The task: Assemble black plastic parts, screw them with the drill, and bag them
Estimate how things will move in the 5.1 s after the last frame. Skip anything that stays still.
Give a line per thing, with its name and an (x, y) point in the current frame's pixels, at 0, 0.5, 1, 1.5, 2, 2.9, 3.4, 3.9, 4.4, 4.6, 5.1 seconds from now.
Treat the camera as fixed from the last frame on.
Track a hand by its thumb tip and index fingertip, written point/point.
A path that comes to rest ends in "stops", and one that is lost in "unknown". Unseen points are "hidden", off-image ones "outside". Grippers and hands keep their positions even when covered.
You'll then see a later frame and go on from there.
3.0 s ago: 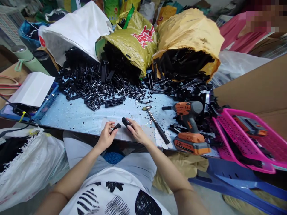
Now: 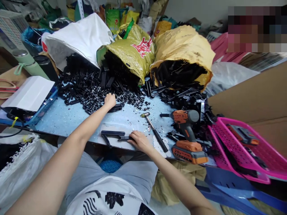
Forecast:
wide black plastic slotted bar: (113, 133) (113, 133) (113, 133) (113, 133) (117, 134) (115, 143) (125, 167) (116, 115) (113, 115) stops
long black plastic arm: (128, 139) (131, 138) (131, 138) (131, 138) (125, 141) (128, 147) (135, 170) hidden hidden hidden hidden
wide black plastic slotted bar: hidden hidden hidden hidden hidden hidden hidden hidden (125, 124) (122, 134) (123, 127)
short black plastic link: hidden hidden hidden hidden hidden hidden hidden hidden (78, 113) (105, 123) (114, 125)
left hand: (114, 99)/(114, 97) (112, 102)/(112, 102) (105, 116)/(107, 114) (102, 133)/(105, 129) (117, 141)/(118, 131) (117, 139)/(112, 140) (116, 169)/(128, 148) (109, 117)/(109, 110) (83, 115)/(80, 111) (106, 124)/(104, 119) (113, 127)/(115, 120)
right hand: (128, 141)/(129, 138) (142, 105)/(141, 102) (127, 131)/(126, 131) (126, 133)/(126, 135) (125, 136)/(123, 133) (130, 148)/(136, 144) (126, 142)/(118, 130) (117, 86)/(119, 89) (131, 129)/(131, 123) (122, 138)/(122, 128) (119, 127)/(116, 118)

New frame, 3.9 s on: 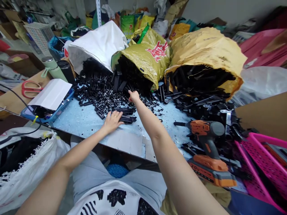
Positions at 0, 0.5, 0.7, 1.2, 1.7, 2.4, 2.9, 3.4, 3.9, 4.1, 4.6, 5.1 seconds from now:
wide black plastic slotted bar: hidden (135, 130) (131, 139) (133, 133) (130, 132) (130, 137) (130, 137) (129, 138) (125, 138) (129, 137) (125, 137) (122, 138)
short black plastic link: hidden (91, 115) (116, 127) (125, 130) (124, 129) (117, 140) (118, 140) hidden hidden hidden hidden hidden
long black plastic arm: hidden hidden hidden hidden hidden hidden hidden (157, 108) (144, 136) (142, 132) (141, 149) (139, 146)
left hand: (120, 121)/(120, 114) (95, 117)/(93, 113) (117, 129)/(116, 123) (124, 133)/(126, 125) (123, 132)/(126, 125) (116, 136)/(117, 128) (116, 136)/(119, 129) (126, 139)/(132, 135) (123, 138)/(127, 135) (125, 138)/(130, 134) (129, 139)/(130, 136) (136, 150)/(133, 137)
right hand: (129, 90)/(131, 93) (142, 136)/(142, 129) (132, 145)/(133, 134) (130, 133)/(127, 123) (127, 136)/(125, 124) unknown

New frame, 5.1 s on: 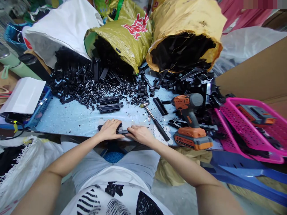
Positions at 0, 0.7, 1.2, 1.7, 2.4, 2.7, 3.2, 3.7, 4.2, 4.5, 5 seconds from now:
wide black plastic slotted bar: (110, 127) (111, 128) (111, 128) (110, 128) (117, 128) (116, 137) (121, 150) (110, 114) stops
long black plastic arm: (128, 131) (130, 129) (130, 129) (130, 129) (128, 131) (127, 140) (128, 155) hidden hidden hidden hidden
wide black plastic slotted bar: (161, 106) (161, 106) (161, 106) (161, 106) (161, 106) (161, 106) (161, 106) (156, 103) (122, 129) (118, 127) (120, 125)
short black plastic link: hidden hidden hidden hidden hidden hidden hidden hidden hidden (84, 100) (110, 122)
left hand: (125, 135)/(121, 124) (94, 110)/(95, 107) (97, 127)/(95, 125) (101, 131)/(102, 128) (112, 138)/(115, 130) (119, 136)/(114, 134) (122, 160)/(126, 141) (100, 110)/(100, 103) (83, 103)/(85, 103) (84, 103)/(85, 98) (110, 124)/(112, 117)
right hand: (127, 135)/(130, 132) (127, 114)/(129, 111) (127, 114)/(128, 113) (121, 128)/(121, 127) (127, 135)/(125, 126) (129, 141)/(135, 138) (119, 127)/(116, 119) (155, 104)/(158, 99) (126, 131)/(126, 127) (114, 129)/(113, 122) (116, 122)/(113, 113)

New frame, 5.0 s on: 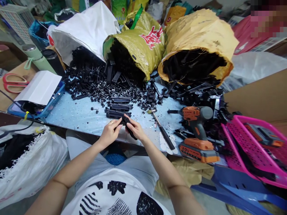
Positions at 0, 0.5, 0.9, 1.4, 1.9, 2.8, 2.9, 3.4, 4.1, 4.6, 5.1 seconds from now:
wide black plastic slotted bar: (129, 127) (129, 126) (127, 123) (125, 129) (119, 128) (112, 130) (111, 130) (111, 130) (109, 130) (110, 131) (116, 130)
short black plastic link: (121, 122) (122, 123) (122, 121) (116, 125) hidden hidden hidden hidden hidden hidden (110, 135)
long black plastic arm: hidden hidden hidden hidden (169, 92) (129, 137) (129, 136) (129, 138) (128, 133) (128, 133) (132, 135)
left hand: (121, 125)/(123, 118) (123, 126)/(126, 118) (121, 123)/(124, 115) (116, 124)/(116, 116) (118, 128)/(123, 123) (125, 141)/(123, 128) (124, 140)/(122, 128) (124, 143)/(123, 130) (122, 136)/(121, 129) (124, 137)/(122, 130) (105, 105)/(105, 103)
right hand: (127, 123)/(124, 114) (125, 129)/(125, 117) (124, 128)/(125, 114) (125, 121)/(122, 115) (159, 94)/(161, 96) (131, 139)/(134, 136) (131, 140)/(134, 136) (129, 142)/(133, 139) (130, 135)/(134, 132) (131, 136)/(134, 132) (139, 127)/(139, 125)

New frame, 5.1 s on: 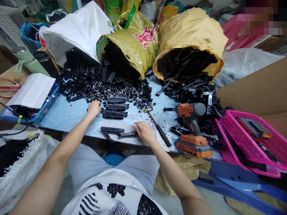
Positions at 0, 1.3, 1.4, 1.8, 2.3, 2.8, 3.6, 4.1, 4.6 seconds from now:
wide black plastic slotted bar: (113, 130) (112, 130) (115, 130) (122, 149) (131, 165) (111, 116) stops
long black plastic arm: (129, 134) (130, 136) (128, 135) (134, 154) (143, 165) hidden hidden hidden hidden
wide black plastic slotted bar: hidden hidden hidden hidden hidden (122, 79) (132, 133) (127, 130) (124, 127)
short black plastic link: hidden hidden hidden hidden hidden hidden hidden (105, 122) (116, 127)
left hand: (100, 105)/(101, 103) (104, 132)/(107, 127) (113, 136)/(116, 129) (121, 147)/(117, 145) (123, 179)/(132, 149) (116, 122)/(118, 115) (74, 99)/(75, 98) (106, 124)/(106, 118) (116, 129)/(118, 122)
right hand: (135, 125)/(135, 124) (124, 136)/(121, 130) (125, 139)/(125, 129) (139, 154)/(143, 149) (134, 146)/(124, 133) (123, 84)/(125, 81) (138, 130)/(135, 129) (125, 123)/(122, 118) (120, 131)/(117, 120)

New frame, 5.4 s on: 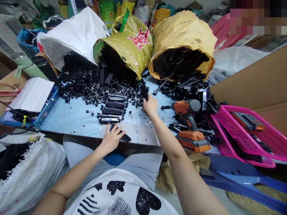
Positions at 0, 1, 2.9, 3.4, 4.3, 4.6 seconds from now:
wide black plastic slotted bar: (123, 135) (114, 131) stops
long black plastic arm: (145, 96) (129, 138) (126, 135) stops
left hand: (118, 136)/(125, 131) (121, 133)/(123, 129) (88, 115)/(90, 113) (97, 132)/(103, 133) (103, 133)/(106, 129) (103, 132)/(106, 128)
right hand: (143, 102)/(147, 96) (132, 140)/(134, 138) unknown

